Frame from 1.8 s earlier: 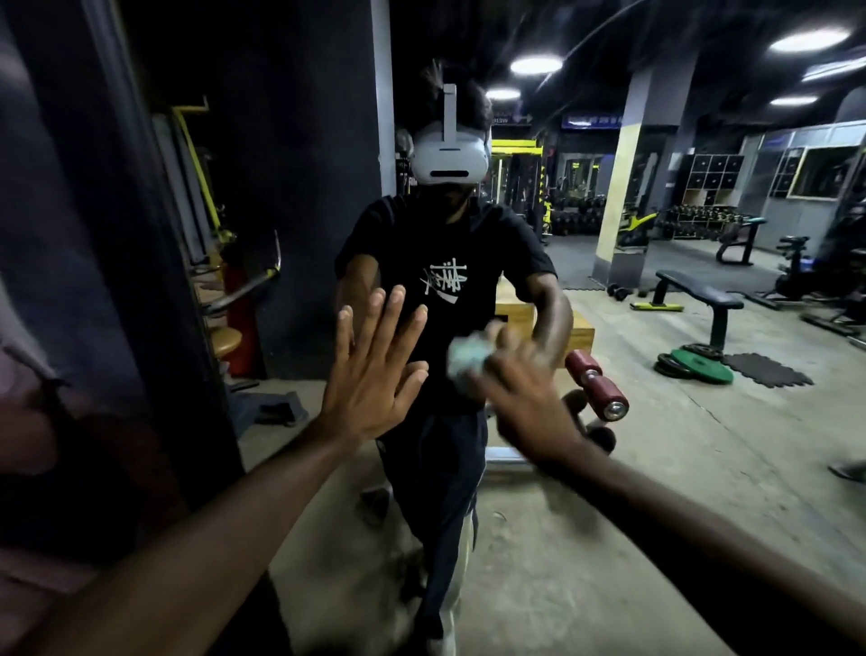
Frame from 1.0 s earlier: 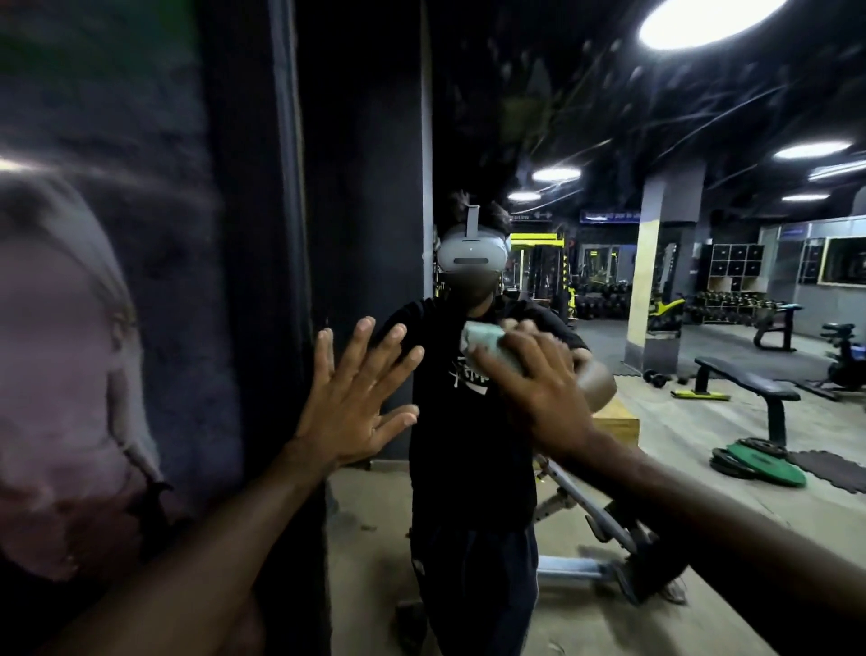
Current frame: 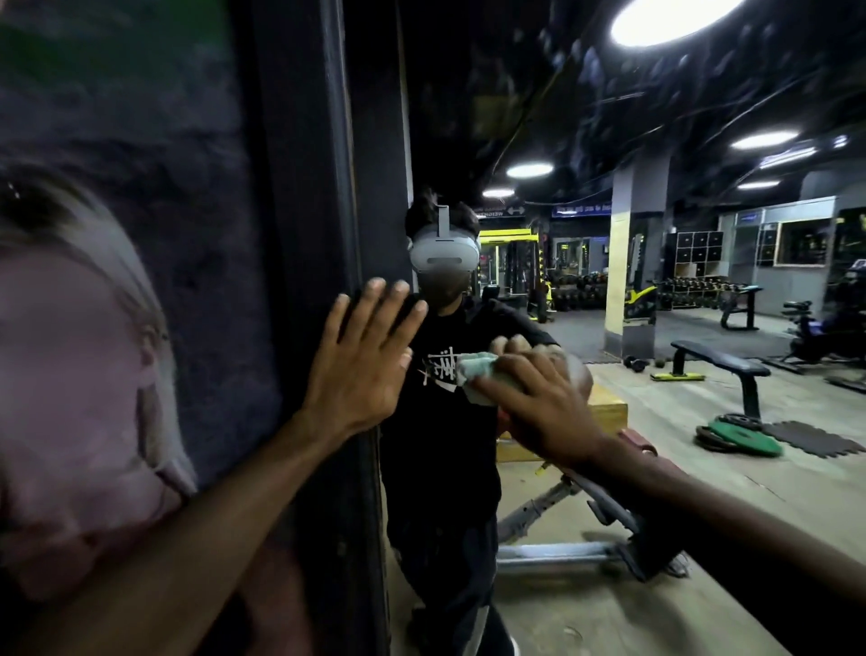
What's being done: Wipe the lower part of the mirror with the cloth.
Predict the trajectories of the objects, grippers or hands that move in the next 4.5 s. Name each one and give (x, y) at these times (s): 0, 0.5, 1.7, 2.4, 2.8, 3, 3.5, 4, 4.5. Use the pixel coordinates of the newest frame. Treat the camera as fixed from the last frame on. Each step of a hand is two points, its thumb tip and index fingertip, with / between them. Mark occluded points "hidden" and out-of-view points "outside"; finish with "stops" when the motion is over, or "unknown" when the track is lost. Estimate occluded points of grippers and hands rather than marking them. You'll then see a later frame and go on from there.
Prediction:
light green cloth: (478, 375) (428, 330) (390, 504) (418, 579) outside outside outside outside outside
left hand: (402, 347)/(409, 295) (361, 362)/(347, 296) (348, 505)/(336, 442) (357, 653)/(349, 571) outside outside outside outside outside
right hand: (497, 406)/(476, 376) (443, 358)/(421, 323) (410, 516)/(383, 495) (427, 618)/(421, 573) outside outside outside outside outside

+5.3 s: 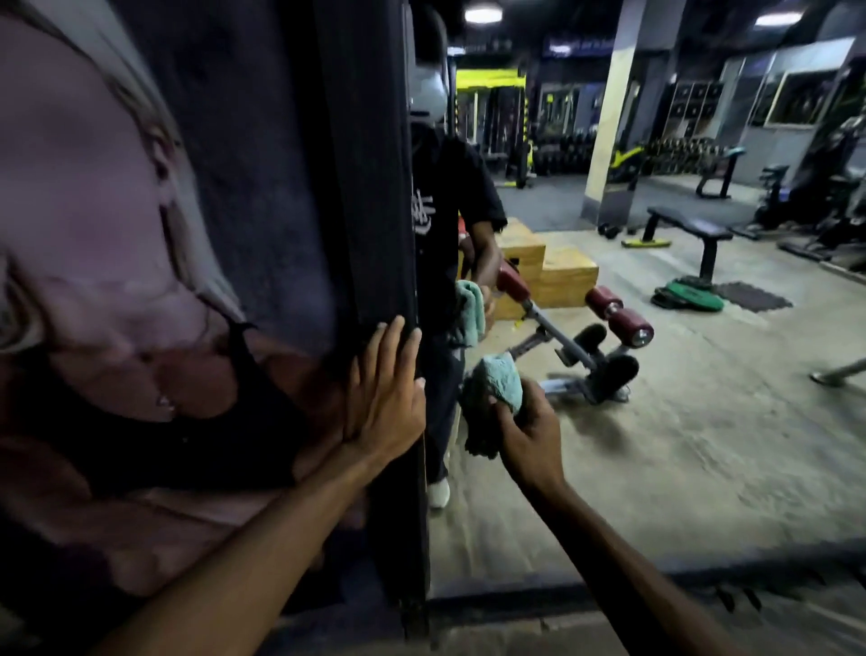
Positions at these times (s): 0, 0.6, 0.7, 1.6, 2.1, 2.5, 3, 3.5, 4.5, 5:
light green cloth: (495, 392) (484, 352) (479, 352) (474, 283) (506, 336) (532, 323) (494, 363) (462, 351) (494, 411) (551, 374)
left hand: (419, 388)/(412, 335) (401, 354)/(392, 312) (401, 361)/(390, 319) (414, 324)/(408, 276) (469, 331)/(472, 289) (485, 336)/(493, 293) (418, 377)/(414, 339) (412, 400)/(402, 355) (462, 393)/(472, 359) (521, 367)/(528, 323)
right hand: (495, 403)/(495, 378) (475, 379)/(492, 345) (467, 381)/(473, 359) (476, 297)/(484, 272) (499, 354)/(507, 327) (531, 341)/(532, 314) (497, 380)/(492, 356) (467, 360)/(460, 343) (495, 424)/(492, 414) (550, 385)/(548, 372)

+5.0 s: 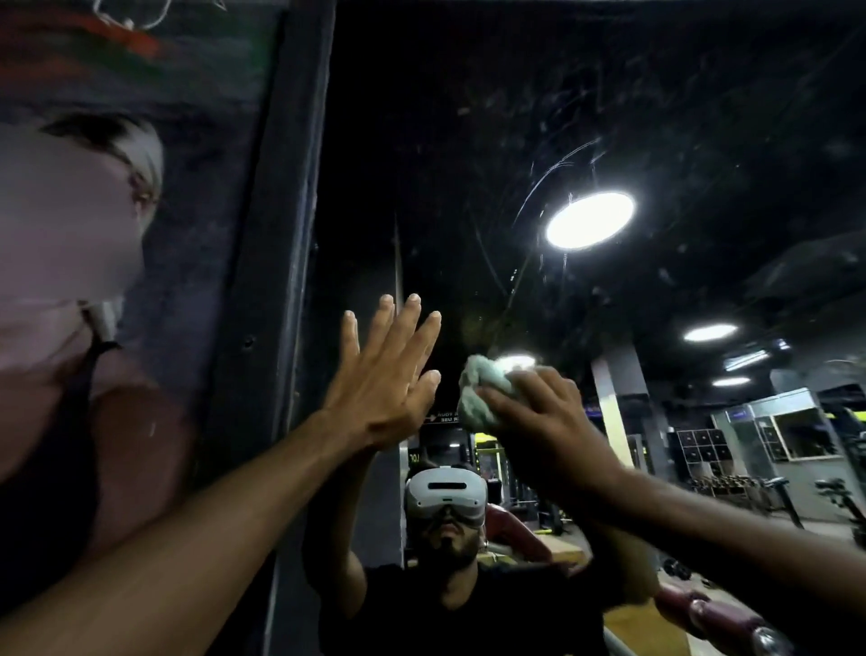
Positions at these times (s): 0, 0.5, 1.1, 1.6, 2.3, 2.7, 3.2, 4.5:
light green cloth: (484, 392) (528, 342) (520, 405) (581, 439) (596, 361) (617, 303) (638, 295) (779, 344)
left hand: (435, 373)/(432, 308) (453, 351)/(452, 291) (471, 378)/(475, 322) (496, 410)/(484, 343) (537, 339)/(529, 283) (558, 319)/(548, 266) (564, 340)/(555, 282) (688, 440)/(673, 371)
right hand: (493, 421)/(478, 383) (536, 367)/(525, 339) (529, 435)/(530, 393) (602, 465)/(585, 423) (611, 378)/(597, 345) (621, 311)/(617, 296) (644, 317)/(643, 283) (788, 366)/(778, 317)

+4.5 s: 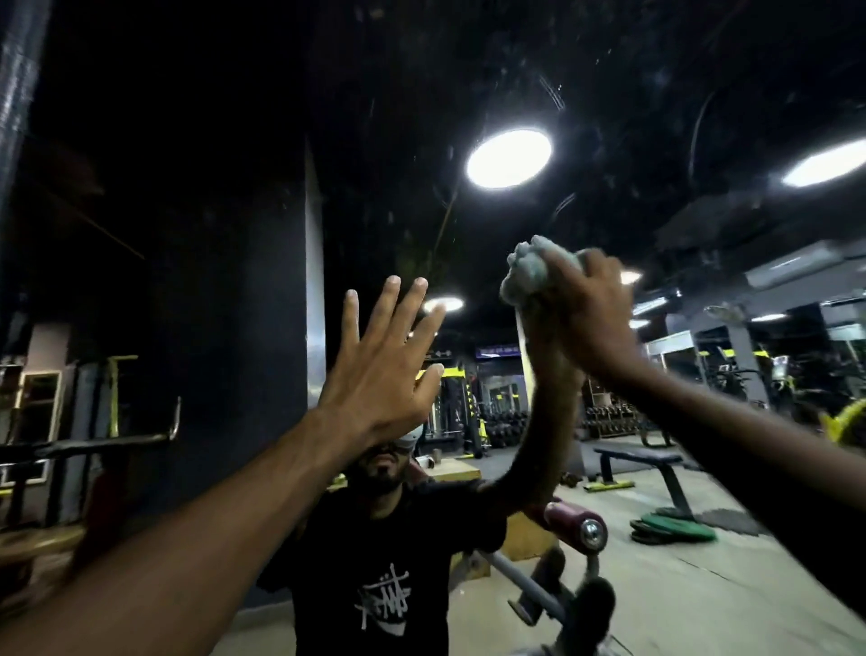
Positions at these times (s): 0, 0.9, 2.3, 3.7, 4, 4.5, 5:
light green cloth: (534, 271) (582, 312) (693, 282) (728, 266) (716, 280) (762, 328) (805, 347)
left hand: (436, 363)/(438, 296) (535, 320)/(525, 255) (622, 332)/(610, 268) (684, 283)/(670, 224) (681, 282)/(674, 222) (711, 348)/(692, 287) (715, 397)/(693, 339)
right hand: (538, 292)/(537, 244) (598, 335)/(581, 297) (692, 301)/(693, 267) (740, 274)/(724, 252) (725, 292)/(717, 270) (779, 346)/(751, 324) (801, 367)/(792, 346)

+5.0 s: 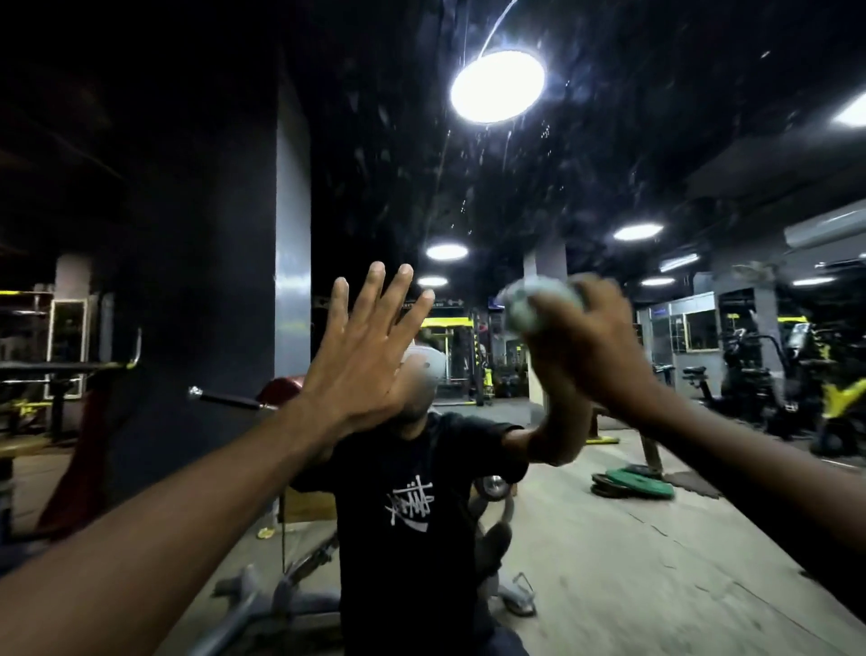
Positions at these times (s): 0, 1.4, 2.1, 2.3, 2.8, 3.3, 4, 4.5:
light green cloth: (537, 306) (591, 227) (638, 170) (608, 257) (613, 279) (698, 238) (694, 264) (766, 232)
left hand: (419, 356)/(421, 291) (530, 209)/(520, 142) (575, 217)/(573, 153) (545, 270)/(542, 209) (555, 328)/(540, 264) (612, 319)/(612, 252) (638, 238)/(632, 177) (708, 266)/(694, 201)
right hand: (528, 328)/(526, 305) (590, 250)/(588, 218) (631, 201)/(631, 159) (618, 278)/(601, 268) (632, 305)/(622, 277) (705, 267)/(717, 225) (711, 292)/(704, 252) (782, 258)/(776, 216)

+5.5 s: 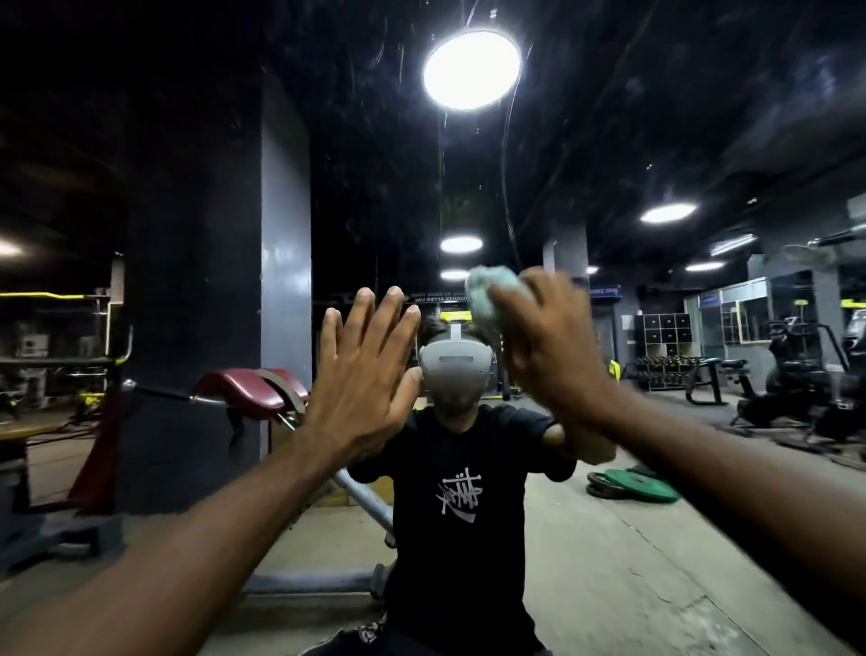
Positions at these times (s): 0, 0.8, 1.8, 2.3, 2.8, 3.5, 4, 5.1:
light green cloth: (494, 295) (569, 228) (618, 179) (679, 212) (715, 171) (757, 179) (774, 282) (814, 150)
left hand: (413, 369)/(408, 306) (529, 237)/(519, 169) (526, 245)/(518, 176) (569, 279)/(564, 210) (625, 247)/(614, 178) (668, 267)/(667, 198) (701, 329)/(680, 259) (754, 196)/(743, 133)
right hand: (509, 324)/(499, 287) (578, 267)/(575, 220) (636, 202)/(630, 162) (692, 237)/(698, 189) (723, 198)/(721, 154) (769, 207)/(767, 161) (782, 315)/(788, 269) (844, 164)/(837, 120)

